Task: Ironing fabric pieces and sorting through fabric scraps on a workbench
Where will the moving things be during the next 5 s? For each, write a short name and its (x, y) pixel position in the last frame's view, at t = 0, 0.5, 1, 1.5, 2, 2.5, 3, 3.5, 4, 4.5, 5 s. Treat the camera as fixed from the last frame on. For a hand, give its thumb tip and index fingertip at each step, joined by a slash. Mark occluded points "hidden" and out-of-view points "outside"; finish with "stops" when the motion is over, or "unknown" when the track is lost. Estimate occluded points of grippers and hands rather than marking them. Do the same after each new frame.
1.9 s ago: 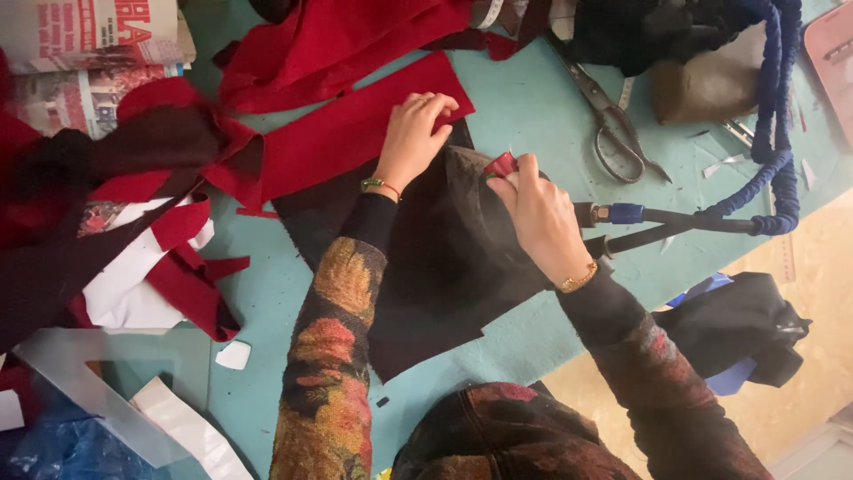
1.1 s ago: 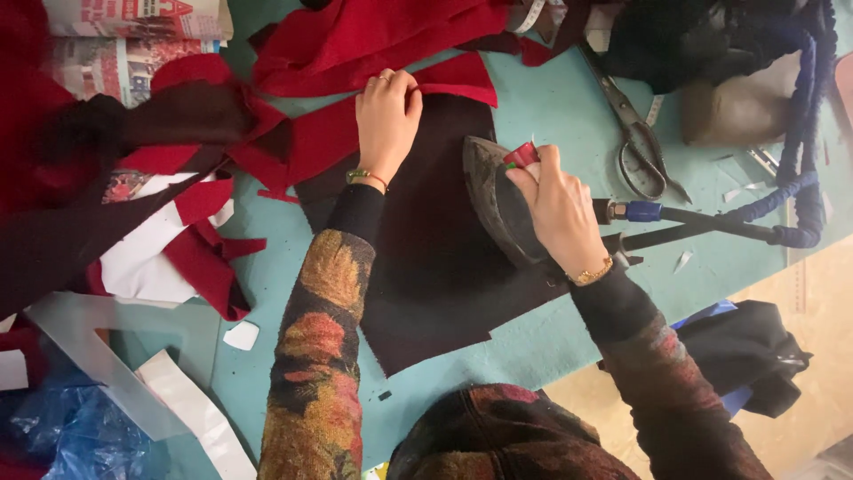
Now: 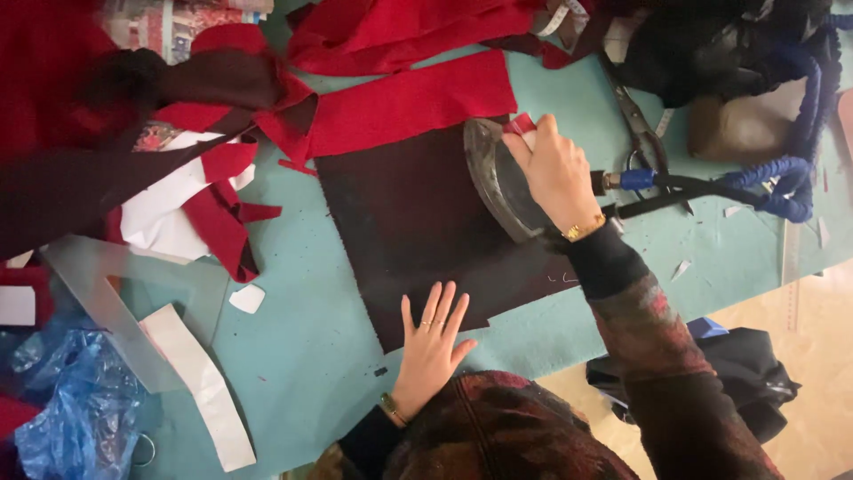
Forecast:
steam iron with red handle: (520, 180) (525, 191) (524, 195) (542, 267) (525, 283) (483, 288) (415, 276) (401, 257) (392, 256) (382, 249) (360, 219)
thin red fabric scrap: (297, 168) (297, 168) (297, 168) (297, 168) (297, 168) (297, 168) (297, 168) (303, 168) (309, 168) (314, 168) (316, 172)
left hand: (476, 336)/(467, 293) (471, 334)/(456, 290) (469, 332)/(454, 294) (465, 330)/(447, 296) (412, 314)/(388, 285) (355, 233)/(352, 197) (343, 214)/(352, 188) (331, 195)/(344, 178) (315, 182)/(322, 161) (306, 175)/(309, 161) (308, 171)/(300, 166)
right hand: (504, 138)/(538, 144) (519, 153)/(548, 159) (512, 155)/(542, 153) (520, 259)/(549, 242) (505, 298)/(521, 267) (458, 299)/(475, 264) (387, 274)/(409, 243) (374, 251)/(401, 228) (364, 253)/(390, 229) (352, 240)/(379, 219) (325, 196)/(356, 180)

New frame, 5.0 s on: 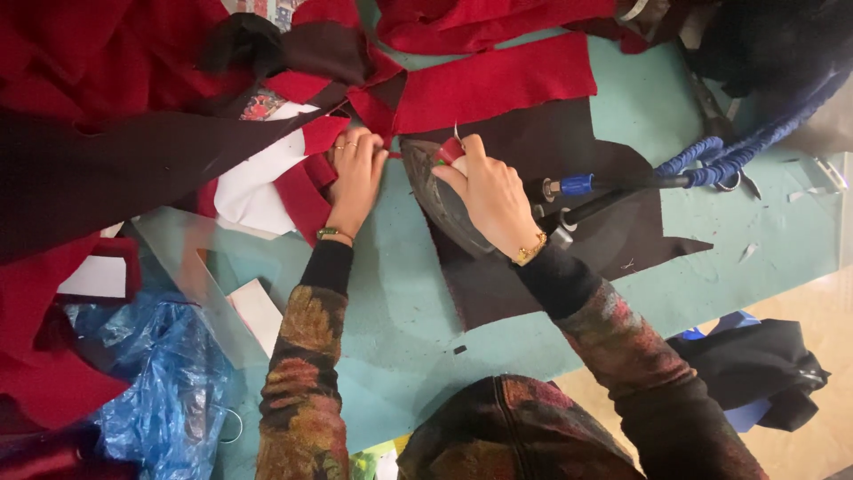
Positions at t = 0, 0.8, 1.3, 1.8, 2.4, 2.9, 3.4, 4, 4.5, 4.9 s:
steam iron with red handle: (467, 193) (467, 194) (468, 192) (481, 211) (496, 223) (480, 189) (537, 269) (603, 278) (595, 182) (585, 147)
thin red fabric scrap: (391, 153) (330, 141) (363, 162) stops
left hand: (390, 151)/(382, 145) (339, 147)/(335, 152) (416, 266)/(401, 250) (472, 328)/(450, 306) (499, 337)/(485, 293) (497, 334)/(488, 310) (492, 335)/(489, 321) (507, 327)/(497, 297) (564, 302)/(550, 259) (567, 299)/(551, 257)
right hand: (437, 169)/(461, 155) (437, 166)/(468, 157) (432, 152)/(469, 149) (452, 178)/(481, 170) (466, 203)/(493, 189) (434, 165)/(464, 153) (504, 286)/(520, 255) (561, 311)/(581, 276) (558, 211)/(582, 165) (549, 156)/(569, 124)

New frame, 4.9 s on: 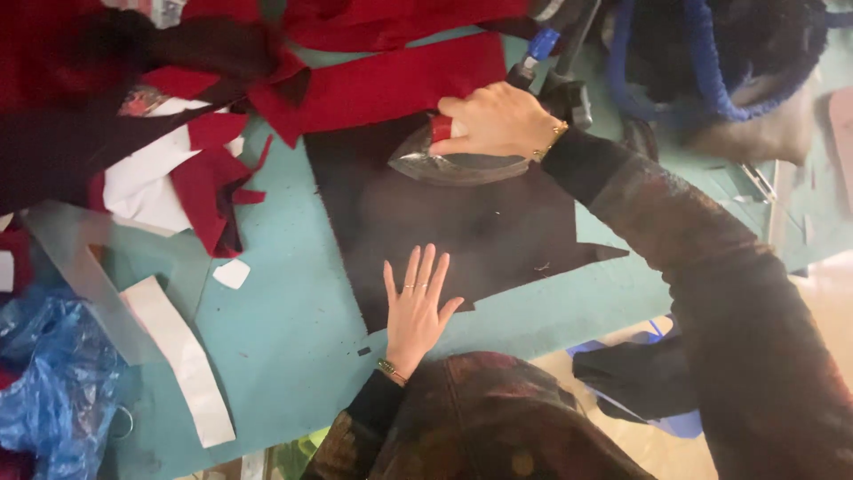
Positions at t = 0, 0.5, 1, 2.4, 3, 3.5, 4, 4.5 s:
steam iron with red handle: (473, 144) (542, 228) (509, 135) (501, 95) (499, 105) (497, 132) (512, 236) (509, 235)
left hand: (463, 297)/(445, 254) (460, 295)/(439, 255) (463, 295)/(444, 254) (451, 297)/(420, 266) (445, 301)/(416, 269) (447, 296)/(417, 264) (444, 296)/(413, 264) (444, 303)/(417, 271)
right hand: (435, 152)/(459, 120) (512, 256)/(531, 219) (476, 138)/(502, 100) (460, 110)/(481, 57) (453, 102)/(484, 74) (455, 154)/(480, 112) (476, 280)/(501, 240) (480, 280)/(507, 237)

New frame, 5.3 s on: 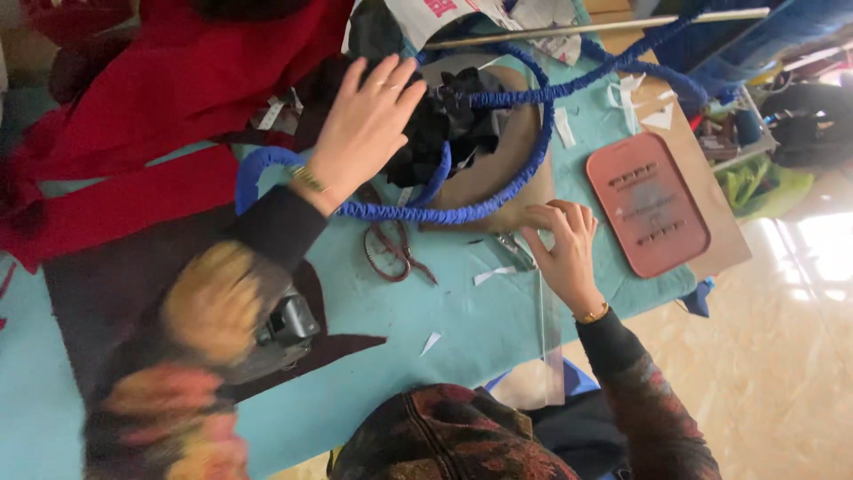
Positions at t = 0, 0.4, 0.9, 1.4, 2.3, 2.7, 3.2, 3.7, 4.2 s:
crumpled black fabric bundle: (386, 53) (398, 63) (249, 26) (373, 86) hidden hidden hidden hidden hidden
long black fabric scrap: (449, 127) (437, 129) (594, 93) (509, 101) hidden hidden hidden hidden hidden
left hand: (401, 139)/(423, 82) (350, 42)/(358, 51) (336, 17)/(332, 24) (401, 187)/(403, 132) outside outside outside outside outside
right hand: (524, 227)/(528, 212) (491, 148)/(492, 104) (692, 73)/(700, 66) (524, 145)/(523, 102) (88, 268)/(55, 246) outside outside outside outside

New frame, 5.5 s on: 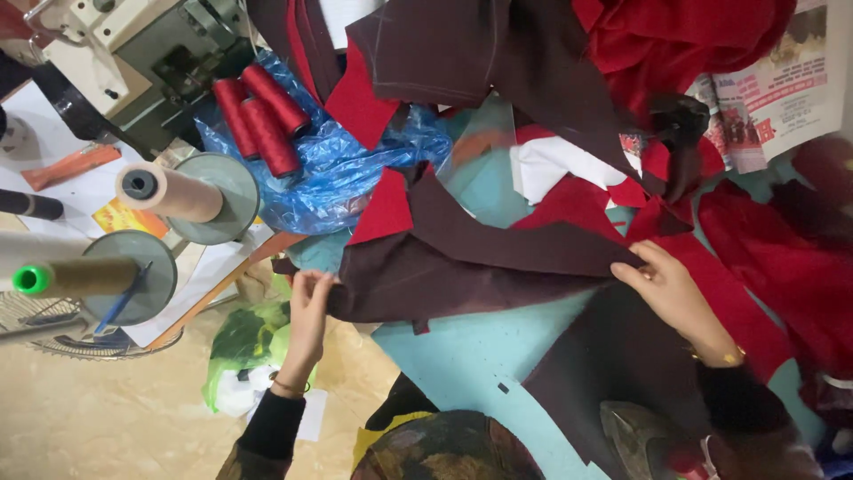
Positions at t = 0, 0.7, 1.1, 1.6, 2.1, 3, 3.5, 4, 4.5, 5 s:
steam iron with red handle: (653, 447) (653, 447) (653, 447) (653, 447) (653, 447) (653, 447) (653, 447) (660, 461) (649, 457) outside
tapered dark fabric piece with red underside: (460, 260) (456, 260) (460, 261) (420, 235) (401, 229) (372, 222) stops
dark fabric piece with chalk lines: (440, 51) (440, 51) (440, 51) (440, 51) (440, 51) (483, 125) (503, 151) (389, 148) (367, 169) (367, 169)
left hand: (332, 277)/(327, 278) (340, 209)/(346, 210) (362, 211)/(345, 194) (273, 176)/(276, 170) (344, 68)/(313, 30) (540, 244)/(540, 239) (479, 180)/(498, 195) (325, 139)/(339, 124) (554, 386)/(563, 341) (606, 479)/(626, 442)
right hand: (615, 267)/(621, 250) (636, 267)/(637, 271) (624, 270)/(622, 280) (601, 271)/(591, 267) (499, 262)/(501, 228) (546, 202)/(511, 222) (547, 226)/(540, 215) outside/(714, 442) (700, 474)/outside outside

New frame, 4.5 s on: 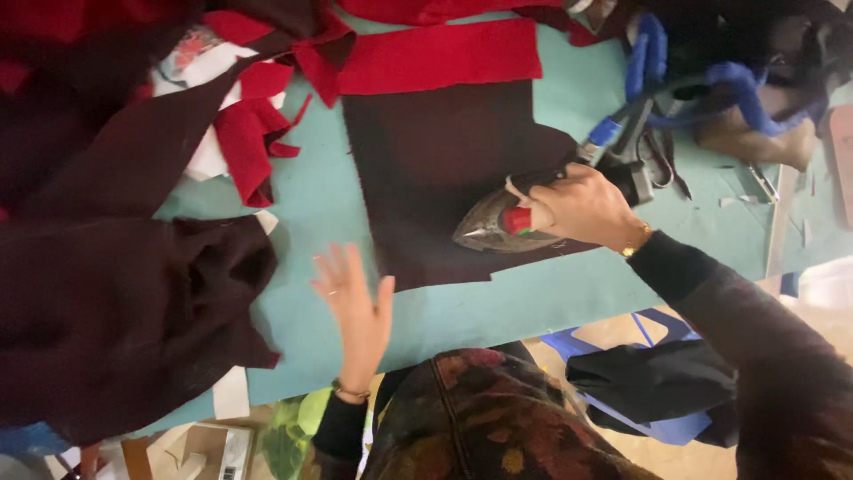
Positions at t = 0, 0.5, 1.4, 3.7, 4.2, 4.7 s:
steam iron with red handle: (533, 216) (633, 274) outside hidden outside outside
left hand: (386, 279)/(346, 247) (505, 276)/(483, 241) (597, 258)/(588, 218) unknown
right hand: (529, 209)/(548, 209) (623, 272)/(633, 272) outside unknown

